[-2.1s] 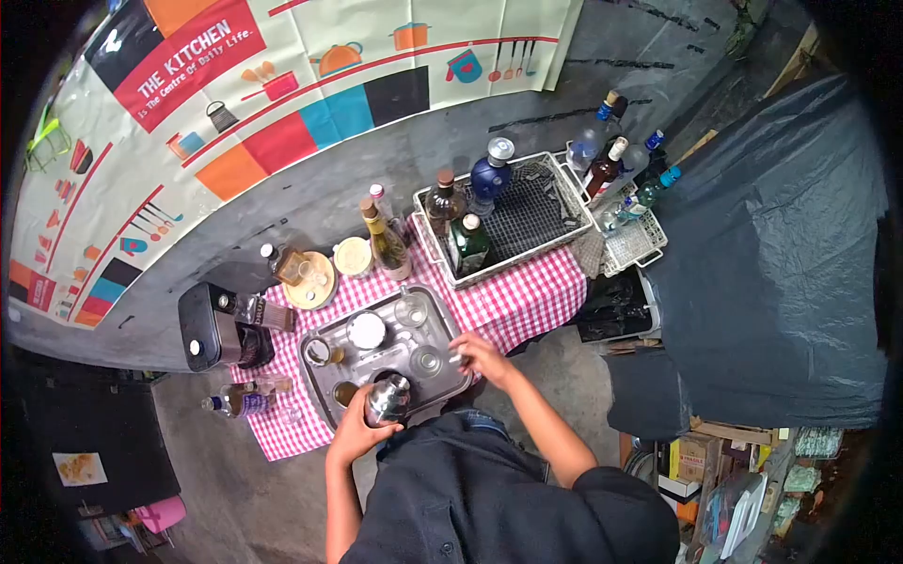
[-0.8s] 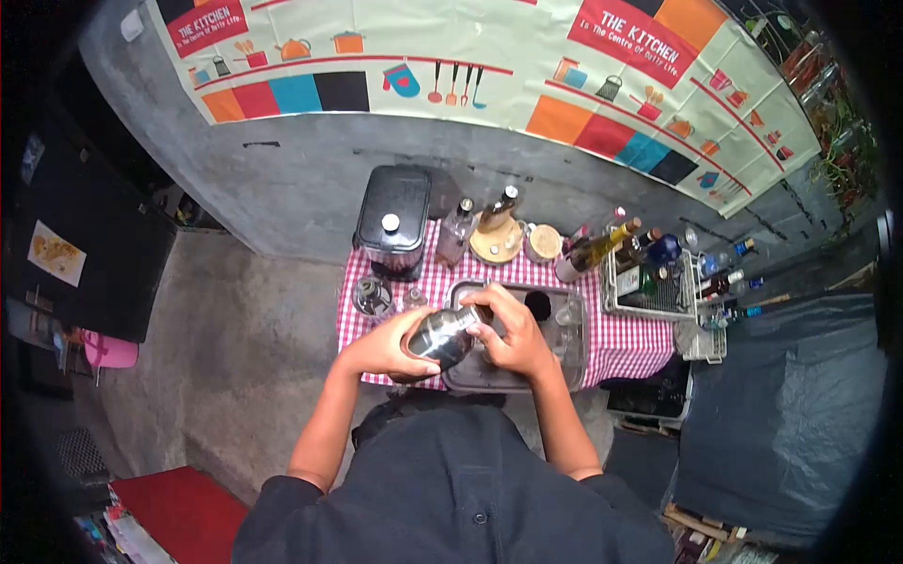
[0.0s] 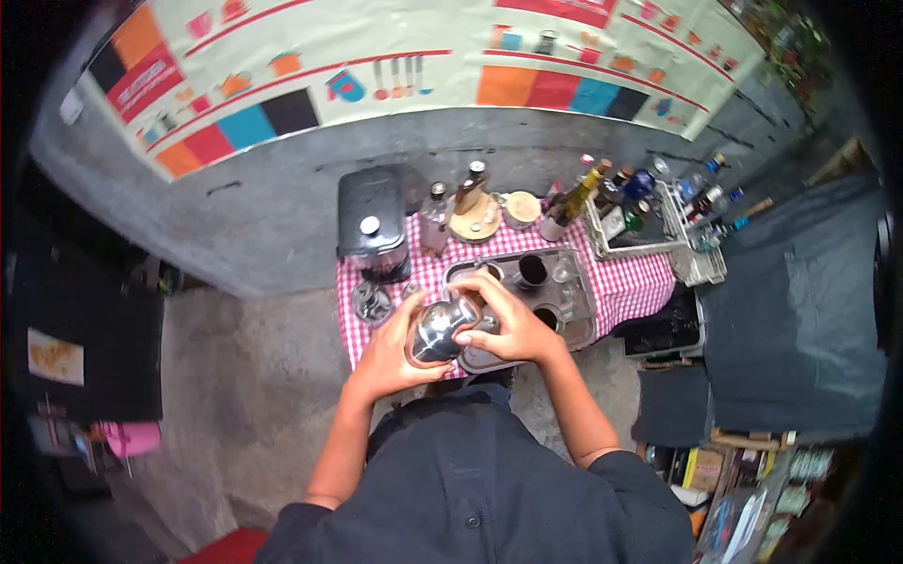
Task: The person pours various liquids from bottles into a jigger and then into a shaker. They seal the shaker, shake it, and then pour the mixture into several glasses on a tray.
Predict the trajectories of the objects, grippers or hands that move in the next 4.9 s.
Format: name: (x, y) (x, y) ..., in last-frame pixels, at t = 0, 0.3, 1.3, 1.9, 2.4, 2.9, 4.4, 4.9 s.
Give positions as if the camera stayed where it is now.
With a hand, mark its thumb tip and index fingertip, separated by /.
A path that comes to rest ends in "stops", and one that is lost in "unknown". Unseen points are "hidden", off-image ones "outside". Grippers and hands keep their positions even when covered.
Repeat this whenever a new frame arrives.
steel cocktail shaker cup: (430, 336) (470, 331) (627, 292) (600, 311) (593, 306) (540, 310) (470, 303) (473, 304)
domed steel shaker lid: (468, 319) (510, 315) (654, 263) (640, 271) (619, 266) stops
left hand: (450, 371)/(425, 289) (483, 359)/(441, 286) (637, 322)/(613, 266) (618, 331)/(585, 298) (616, 321)/(580, 296) (567, 319)/(521, 302) (485, 311)/(448, 291) (442, 333)/(435, 327)
right hand: (458, 341)/(455, 287) (479, 340)/(485, 300) (642, 289)/(624, 266) (633, 274)/(625, 266) (607, 271)/(616, 259) (616, 281)/(618, 260) (617, 307)/(615, 297) (488, 241)/(481, 224)

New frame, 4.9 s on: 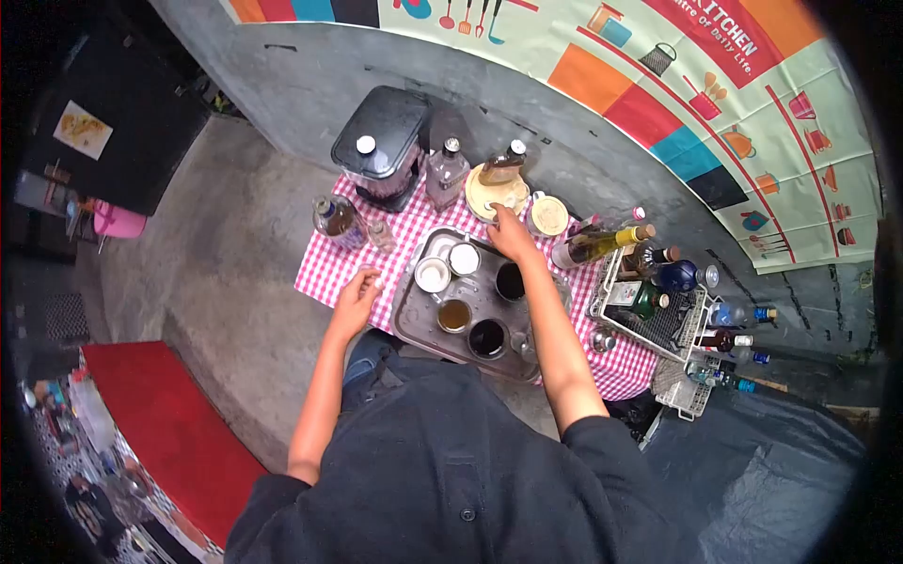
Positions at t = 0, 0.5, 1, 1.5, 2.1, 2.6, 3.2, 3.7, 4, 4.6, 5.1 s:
small clear glass bottle: (380, 235) (380, 235) (380, 235) (380, 235) (389, 233) (408, 266) (338, 286) (334, 296) (374, 321) (483, 356) (527, 362)
small dark bottle cap: (488, 207) (487, 211) (486, 215) (447, 302) (458, 303) (453, 282) (360, 271) (361, 290) (409, 325) (540, 373) (582, 367)
left hand: (379, 285)/(379, 275) (344, 275)/(351, 268) (367, 271)/(356, 231) (392, 256)/(371, 219) (397, 241)/(385, 222) (414, 282)/(405, 244) (333, 310)/(342, 265) (319, 320)/(342, 285) (349, 348)/(392, 321) (470, 394)/(508, 359) (521, 393)/(546, 357)
right hand: (489, 227)/(495, 206) (489, 216)/(491, 205) (477, 222)/(487, 214) (442, 305)/(453, 299) (455, 307)/(464, 297) (449, 291)/(443, 264) (347, 283)/(353, 259) (364, 302)/(364, 268) (421, 337)/(413, 309) (544, 377)/(547, 365) (581, 372)/(588, 359)

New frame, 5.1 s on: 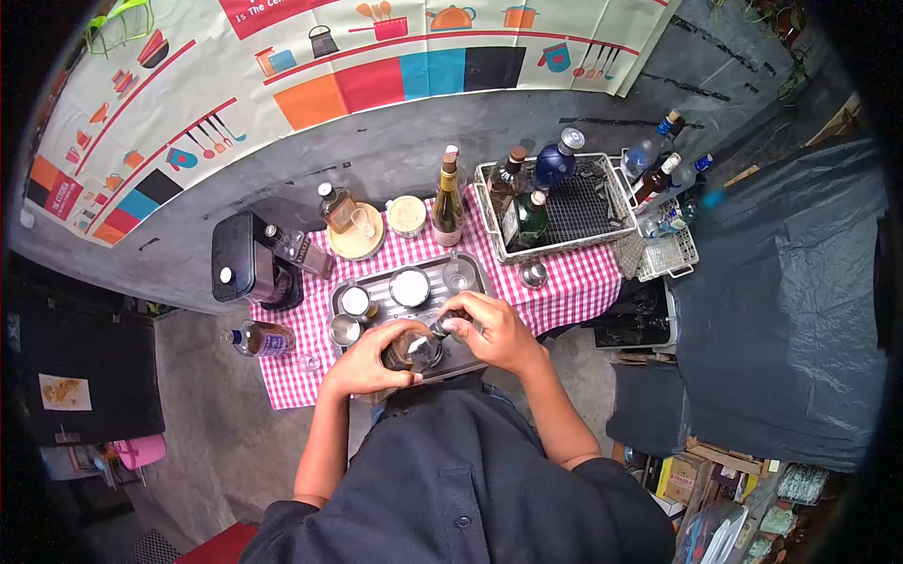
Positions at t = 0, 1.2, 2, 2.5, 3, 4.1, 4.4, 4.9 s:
small clear glass bottle: (415, 350) (319, 371) (269, 388) (256, 400) (254, 401) (342, 377) (370, 365) (387, 362)
small dark bottle cap: (446, 323) (344, 343) (280, 373) (262, 390) (257, 391) (359, 362) (391, 347) (397, 337)
left hand: (417, 380)/(423, 335) (323, 399)/(325, 354) (272, 412)/(277, 374) (260, 423)/(264, 388) (257, 422)/(260, 386) (346, 406)/(358, 360) (376, 391)/(383, 347) (398, 387)/(400, 345)
right hand: (446, 327)/(446, 312) (339, 355)/(348, 333) (271, 383)/(289, 367) (259, 388)/(277, 384) (254, 382)/(268, 379) (353, 344)/(384, 348) (385, 324)/(413, 328) (390, 318)/(411, 323)

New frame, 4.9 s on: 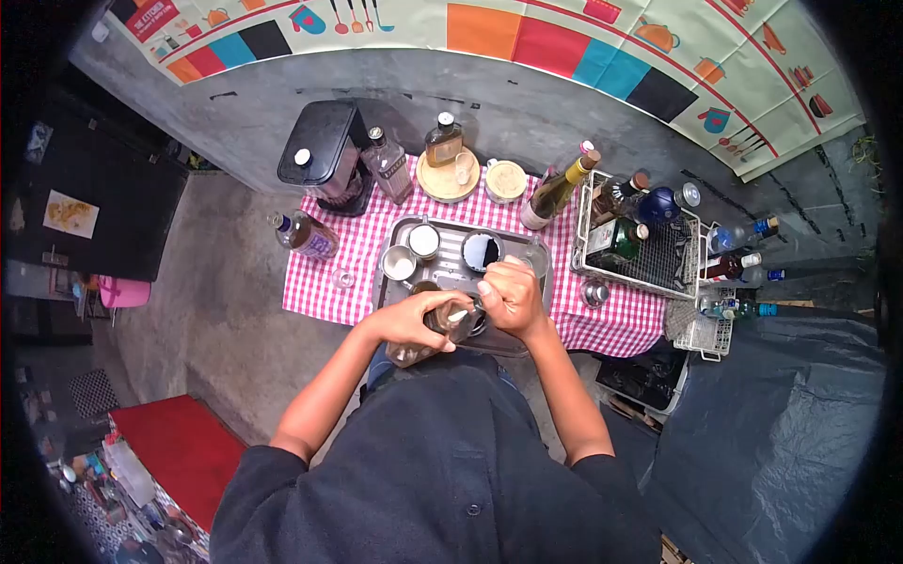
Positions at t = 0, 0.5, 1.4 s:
small clear glass bottle: (449, 320) (460, 314) (426, 168)
small dark bottle cap: (478, 302) (489, 293) (438, 150)
left hand: (451, 350)/(467, 308) (467, 338)/(472, 289) (342, 295)/(336, 275)
right hand: (482, 281)/(497, 294) (463, 301)/(481, 289) (430, 163)/(434, 147)

